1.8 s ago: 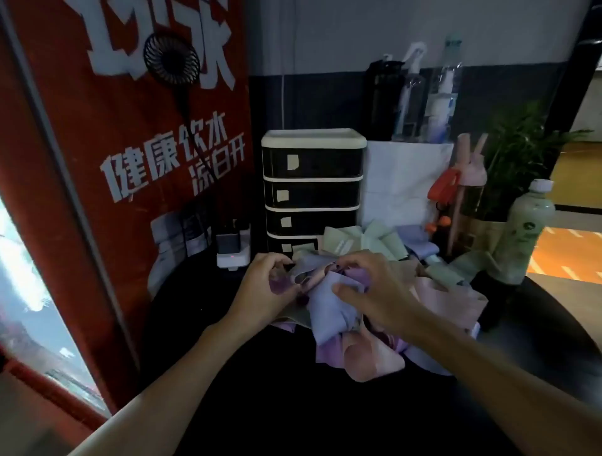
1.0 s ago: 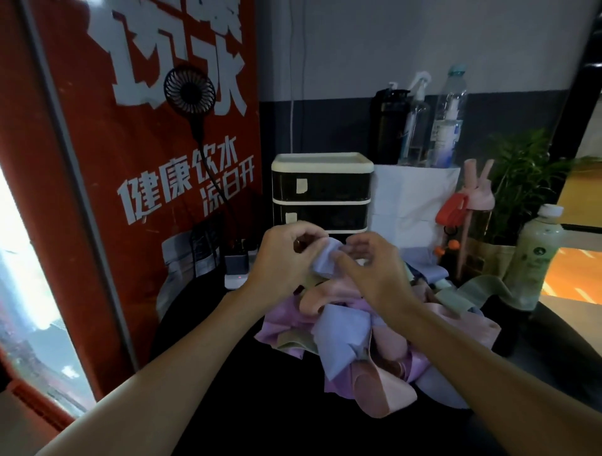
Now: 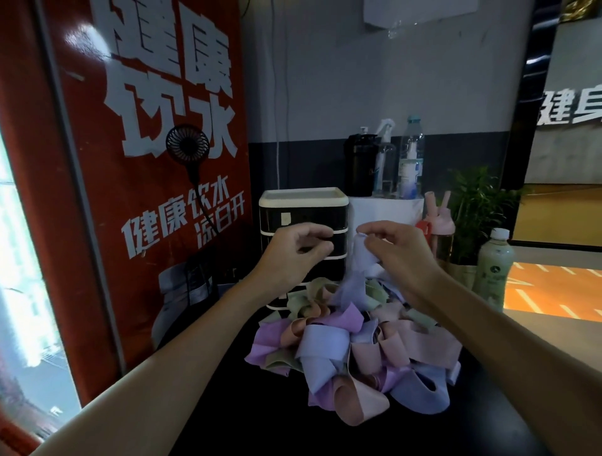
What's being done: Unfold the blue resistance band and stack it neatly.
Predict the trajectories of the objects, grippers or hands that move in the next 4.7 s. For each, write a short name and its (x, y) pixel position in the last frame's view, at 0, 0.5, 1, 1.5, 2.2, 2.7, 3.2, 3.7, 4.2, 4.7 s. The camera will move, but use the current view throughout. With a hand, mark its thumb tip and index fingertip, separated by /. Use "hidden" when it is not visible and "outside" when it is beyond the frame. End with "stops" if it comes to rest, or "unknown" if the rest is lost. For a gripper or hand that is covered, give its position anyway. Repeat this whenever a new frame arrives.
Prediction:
blue resistance band: (357, 271) (377, 250) (379, 249) (391, 254) (432, 303) (442, 316) (440, 316) (440, 316) (443, 285) (450, 295)
green resistance band: hidden (379, 315) (379, 315) (379, 315) (402, 332) (377, 300) (340, 291) (324, 301) hidden hidden
left hand: (328, 244)/(331, 231) (370, 228)/(371, 214) (372, 196)/(376, 202) (369, 235)/(373, 233) (391, 337)/(398, 319) (369, 307)/(381, 292) (325, 285)/(332, 273) (398, 330)/(410, 317) (366, 284)/(362, 290) (403, 272)/(402, 278)
right hand: (371, 239)/(357, 229) (395, 203)/(379, 187) (385, 211)/(378, 204) (401, 203)/(396, 211) (439, 251)/(433, 258) (443, 269)/(447, 267) (454, 251)/(446, 248) (453, 258)/(440, 245) (456, 268)/(453, 250) (450, 258)/(450, 233)

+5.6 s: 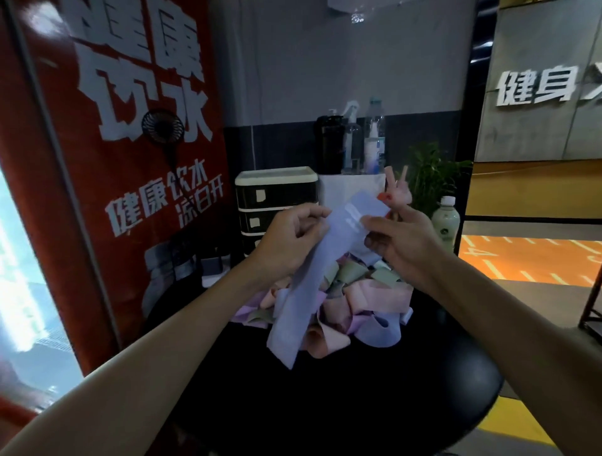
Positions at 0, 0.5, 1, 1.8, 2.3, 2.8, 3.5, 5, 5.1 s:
blue resistance band: (315, 273) (330, 348) (315, 374) (313, 387) (324, 402) (334, 399) (325, 394) stops
blue resistance band: (378, 329) (378, 329) (378, 329) (378, 329) (378, 329) (377, 330) (383, 285) (330, 290) (337, 285)
left hand: (328, 223)/(331, 217) (301, 362)/(306, 355) (267, 362)/(265, 355) (236, 368)/(230, 341) (243, 393)/(245, 395) (343, 402)/(333, 403) (348, 296)/(348, 288) (325, 243)/(322, 226) (326, 244)/(322, 225)
right hand: (362, 220)/(366, 204) (385, 302)/(379, 302) (411, 374)/(402, 367) (415, 379)/(415, 354) (423, 403)/(418, 402) (383, 338)/(381, 320) (382, 251)/(380, 250) (354, 243)/(357, 231) (359, 244)/(359, 222)

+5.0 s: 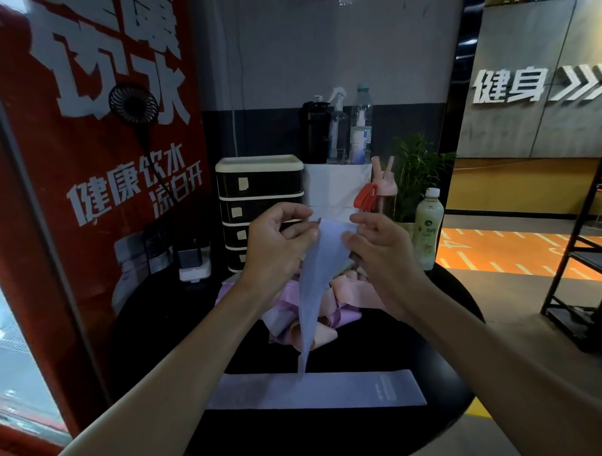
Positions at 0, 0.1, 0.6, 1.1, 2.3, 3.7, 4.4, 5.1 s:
blue resistance band: (318, 282) (326, 276) (326, 274) (323, 270) (337, 292) (313, 390) (317, 389) (309, 391)
left hand: (314, 233)/(312, 215) (316, 233)/(311, 214) (315, 210)/(304, 194) (307, 188)/(318, 198) (330, 296)/(334, 284) (231, 368)/(227, 360) (232, 376)/(230, 377) (256, 389)/(253, 386)
right hand: (344, 233)/(347, 220) (349, 234)/(350, 210) (333, 227)/(339, 203) (325, 220)/(314, 202) (364, 219)/(354, 210) (408, 383)/(405, 376) (410, 382)/(404, 376) (358, 368)/(356, 357)

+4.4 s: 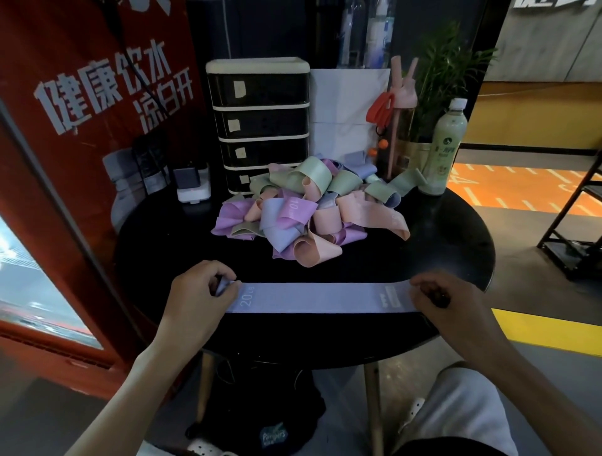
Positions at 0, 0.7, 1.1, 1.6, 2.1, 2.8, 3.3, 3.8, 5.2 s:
blue resistance band: (278, 226) (278, 226) (274, 225) (270, 216) (279, 166) (289, 118) (296, 124) (305, 122) (305, 235)
left hand: (237, 286)/(235, 285) (262, 295)/(258, 294) (261, 293)/(256, 284) (245, 272)/(247, 262) (262, 149)/(259, 162) (276, 62)/(276, 70) (273, 54)/(278, 58) (299, 94)/(302, 95) (245, 240)/(227, 236)
right hand: (413, 292)/(409, 286) (364, 279)/(362, 270) (259, 207)/(259, 195) (274, 198)/(265, 198) (292, 155)/(292, 153) (281, 106)/(279, 80) (307, 63)/(298, 77) (325, 33)/(327, 19) (404, 205)/(396, 200)

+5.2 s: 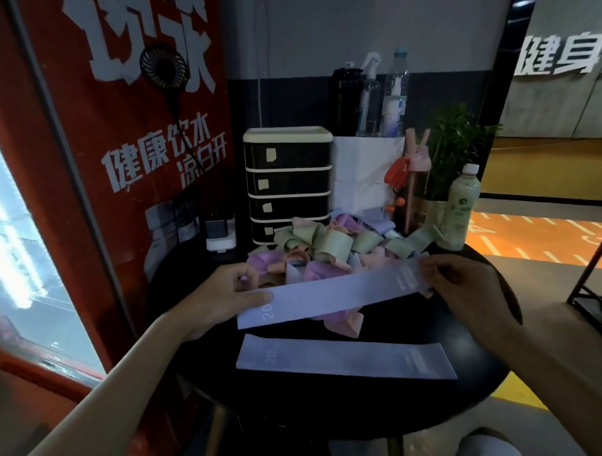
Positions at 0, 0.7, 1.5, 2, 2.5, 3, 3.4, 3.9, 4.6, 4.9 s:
blue resistance band: (331, 294) (345, 356) (343, 357) (347, 358) stops
blue resistance band: (294, 274) (294, 274) (294, 274) (294, 274) (294, 274) (294, 279) (302, 273) (307, 238) (301, 213) (305, 210)
left hand: (274, 297)/(257, 292) (261, 337)/(242, 340) (258, 343)/(249, 345) (282, 352)/(279, 354) (283, 353)/(273, 354) (280, 352)/(276, 353) (285, 299)/(281, 297) (303, 210)/(309, 205) (297, 178)/(289, 176) (307, 207)/(293, 194)
right hand: (426, 269)/(419, 264) (441, 357)/(434, 352) (437, 360)/(428, 354) (428, 364)/(426, 354) (292, 305)/(286, 290) (303, 293)/(302, 289) (302, 250)/(302, 251) (320, 183)/(314, 184) (318, 162)/(324, 154) (328, 154)/(334, 154)

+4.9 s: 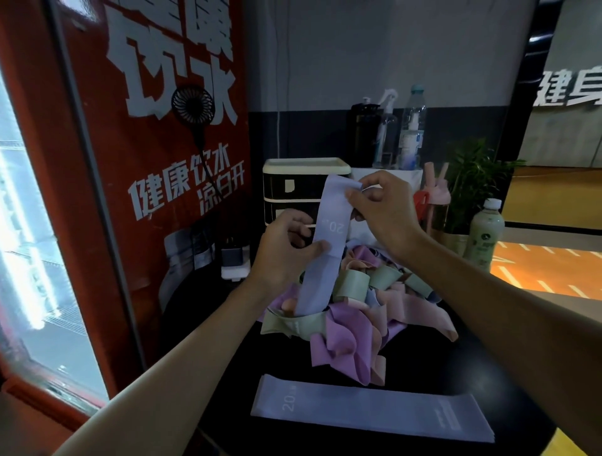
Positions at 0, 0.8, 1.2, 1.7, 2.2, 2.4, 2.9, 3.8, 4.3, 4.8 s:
blue resistance band: (325, 246) (327, 252) (320, 255) (326, 236) (318, 244) (308, 252) (323, 280) (370, 399) (372, 409) (374, 410)
left hand: (327, 243)/(314, 229) (300, 217)/(312, 215) (317, 212)/(332, 192) (323, 181)/(326, 178) (301, 147)/(307, 142) (289, 152)/(292, 148) (261, 202)/(261, 202) (269, 369)/(275, 373) (266, 386)/(272, 387) (266, 390)/(277, 382)
right hand: (350, 191)/(356, 190) (350, 225)/(359, 213) (321, 223)/(314, 213) (328, 207)/(326, 204) (319, 233)/(317, 227) (317, 261)/(314, 254) (365, 325)/(361, 301) (467, 391)/(473, 371) (471, 398)/(470, 384) (474, 402)/(467, 395)

